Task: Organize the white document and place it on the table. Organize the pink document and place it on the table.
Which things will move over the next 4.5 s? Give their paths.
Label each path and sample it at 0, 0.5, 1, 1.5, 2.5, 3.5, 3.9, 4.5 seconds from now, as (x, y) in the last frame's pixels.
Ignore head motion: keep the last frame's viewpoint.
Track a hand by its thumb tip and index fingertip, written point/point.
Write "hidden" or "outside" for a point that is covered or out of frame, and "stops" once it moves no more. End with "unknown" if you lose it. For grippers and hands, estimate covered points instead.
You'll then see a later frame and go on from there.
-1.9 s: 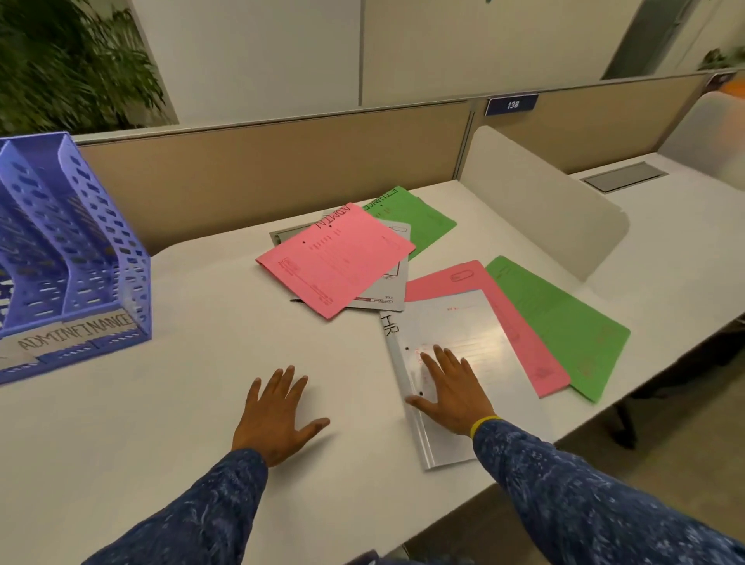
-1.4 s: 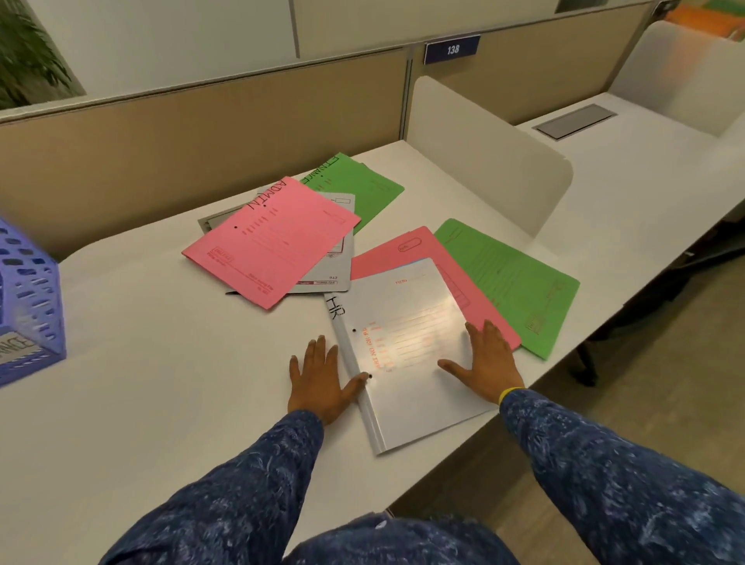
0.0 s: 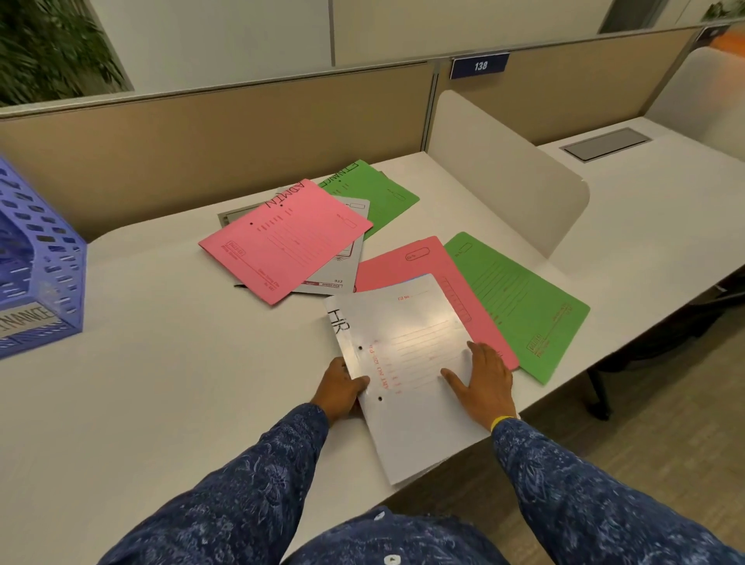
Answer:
grey-white HR folder with orange print: (410, 367) (394, 326) (271, 339) (128, 416) outside outside stops
left hand: (367, 379)/(356, 363) (327, 340)/(323, 317) (181, 376)/(168, 350) outside outside (52, 498)/(36, 448) (187, 458)/(169, 398) (238, 395)/(218, 347)
right hand: (446, 370)/(472, 343) (436, 321)/(439, 317) (327, 330)/(327, 319) (161, 423)/(173, 403) outside/(12, 556) (141, 483)/(170, 430) (251, 439)/(288, 381) (294, 386)/(326, 340)

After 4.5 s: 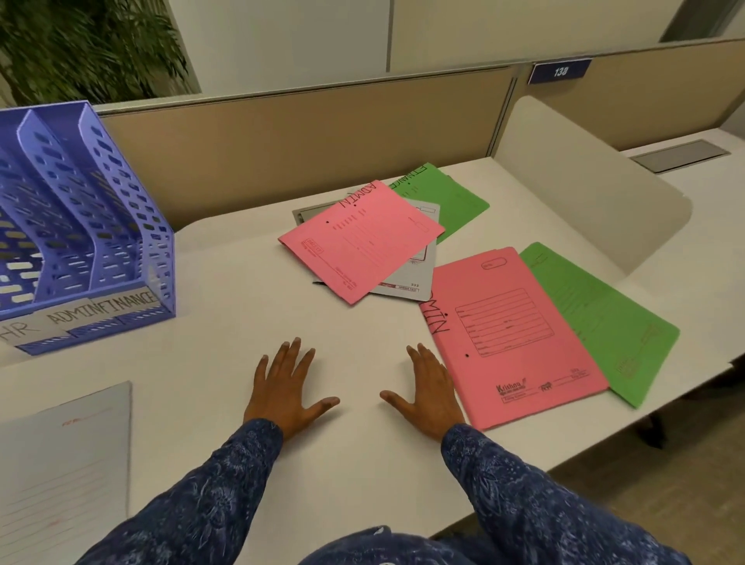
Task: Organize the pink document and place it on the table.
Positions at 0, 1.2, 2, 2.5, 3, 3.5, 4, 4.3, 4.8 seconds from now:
pink ADMIN folder with red print: (361, 239) (362, 233) (341, 241) (317, 306) (265, 406) (246, 445) (238, 447) (231, 434) (231, 434)
left hand: (334, 391)/(307, 342) (298, 242)/(283, 235) (263, 281)/(269, 272) (226, 378)/(228, 363) (190, 488)/(180, 456) (196, 501)/(159, 473) (204, 505)/(154, 481) (209, 497)/(153, 475) (257, 458)/(216, 424)
right hand: (383, 386)/(411, 343) (357, 292)/(356, 299) (365, 306)/(364, 301) (366, 350)/(362, 340) (336, 417)/(330, 400) (319, 443)/(315, 422) (299, 462)/(309, 415) (298, 463)/(309, 417) (331, 430)/(353, 389)

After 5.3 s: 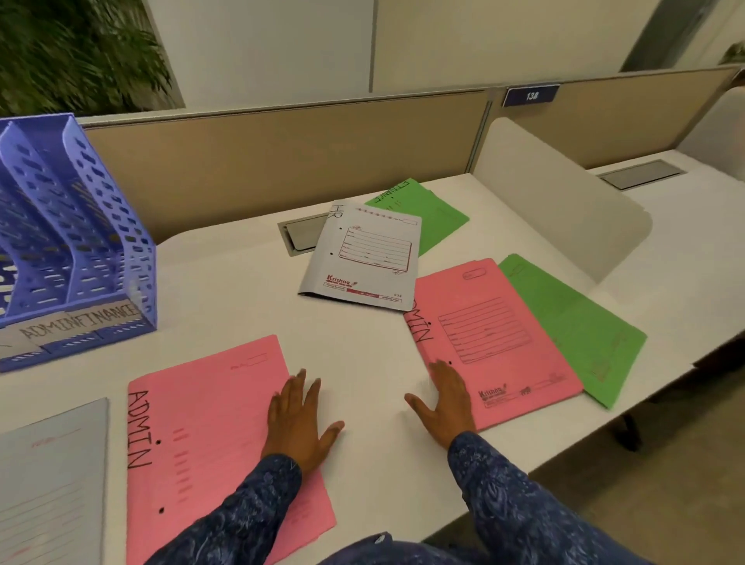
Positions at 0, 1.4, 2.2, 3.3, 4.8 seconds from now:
pink Krishna ADMIN folder with black print: (485, 338) (487, 344) (531, 371) (320, 403) (232, 448)
left hand: (340, 415)/(313, 374) (446, 406)/(429, 360) (474, 405)/(453, 374) (233, 439)/(227, 417) (257, 468)/(225, 426)
right hand: (408, 393)/(432, 361) (537, 342)/(539, 345) (590, 387)/(584, 375) (378, 417)/(384, 386) (353, 462)/(386, 412)

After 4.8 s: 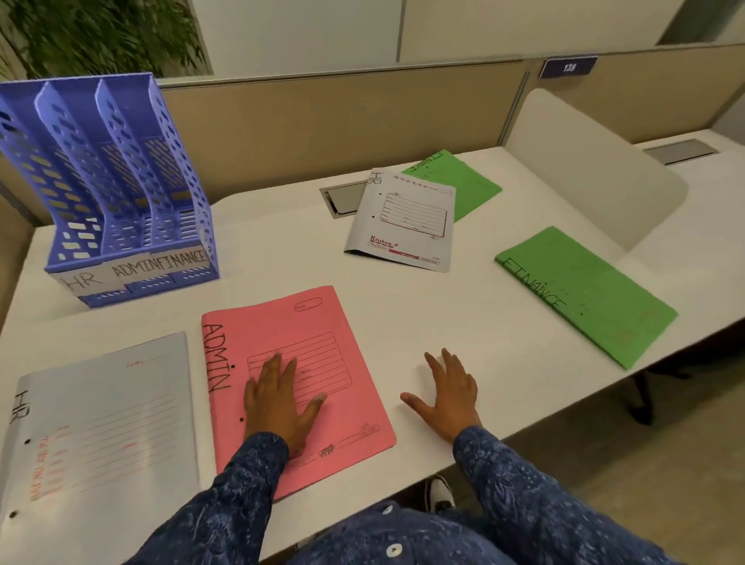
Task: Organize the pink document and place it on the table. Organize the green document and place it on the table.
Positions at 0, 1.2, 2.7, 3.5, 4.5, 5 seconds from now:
green FINANCE folder: (585, 291) (585, 291) (532, 275) (430, 340) stops
left hand: (321, 391)/(290, 357) (583, 347)/(544, 320) (505, 312)/(499, 285) (403, 376)/(392, 358) (408, 378)/(388, 352) (394, 330)/(373, 307)
right hand: (404, 391)/(430, 352) (589, 348)/(600, 324) (599, 295)/(595, 293) (493, 352)/(493, 342) (481, 363)/(481, 339) (469, 318)/(477, 299)

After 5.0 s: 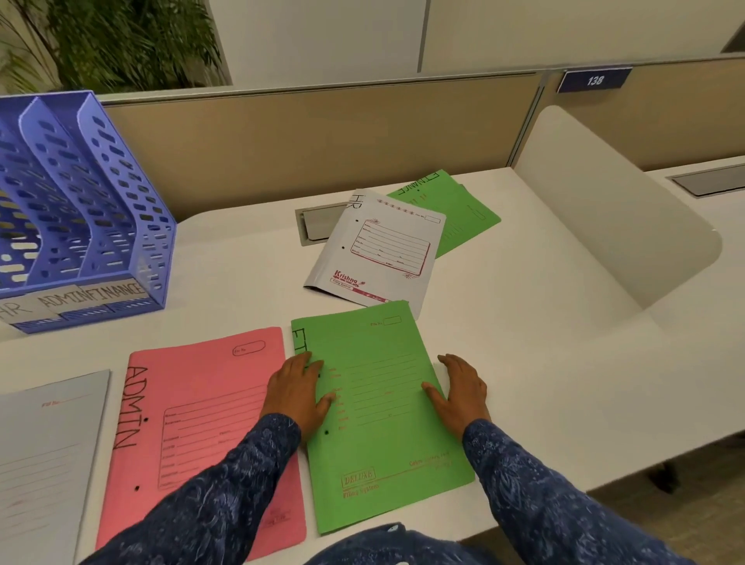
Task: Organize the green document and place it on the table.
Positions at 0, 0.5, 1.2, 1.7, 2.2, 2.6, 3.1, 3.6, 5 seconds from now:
white Krishna HR folder with red print: (378, 250) (378, 250) (382, 242) (388, 210) (375, 166) (360, 204) (327, 303) (269, 379) (20, 498)
left hand: (334, 391)/(318, 359) (335, 290)/(318, 269) (344, 271)/(323, 255) (344, 241)/(328, 221) (334, 210)/(314, 191) (316, 252)/(291, 233) (265, 353)/(247, 337) (201, 439)/(185, 422) outside
right hand: (426, 383)/(441, 358) (410, 301)/(428, 283) (403, 290)/(421, 273) (409, 269)/(433, 256) (415, 233)/(414, 233) (410, 268)/(408, 256) (380, 353)/(382, 338) (328, 410)/(331, 392) outside/(65, 495)

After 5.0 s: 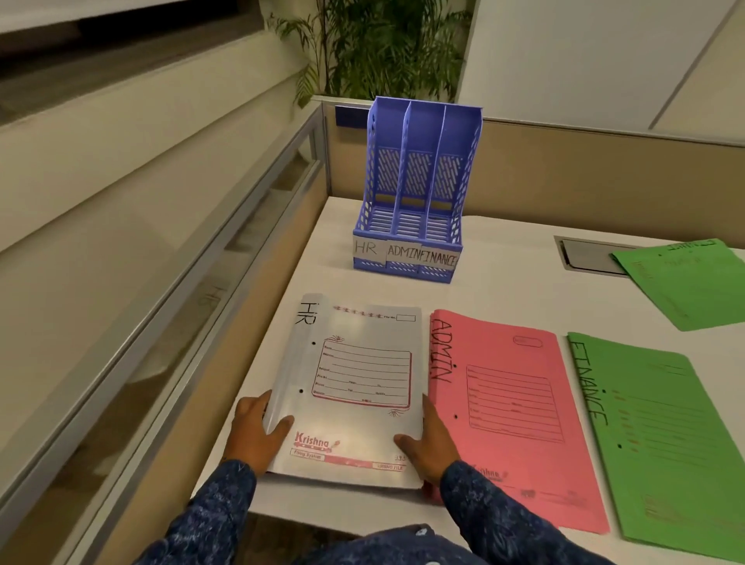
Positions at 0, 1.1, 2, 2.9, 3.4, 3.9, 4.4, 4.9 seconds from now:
green FINANCE folder: (693, 280) (693, 280) (693, 280) (693, 280) (693, 280) (685, 287) (679, 291) (685, 284)
left hand: (289, 416)/(276, 396) (344, 421)/(319, 380) (581, 474)/(532, 405) (613, 414)/(579, 359) (667, 342)/(635, 302) (652, 277)/(630, 251) (638, 259)/(620, 247) (635, 258)/(639, 254)
right hand: (398, 439)/(410, 397) (419, 463)/(439, 411) (610, 505)/(627, 440) (671, 441)/(705, 414) (714, 368)/(741, 351) (695, 334)/(712, 321) (691, 333)/(704, 323) (721, 331)/outside

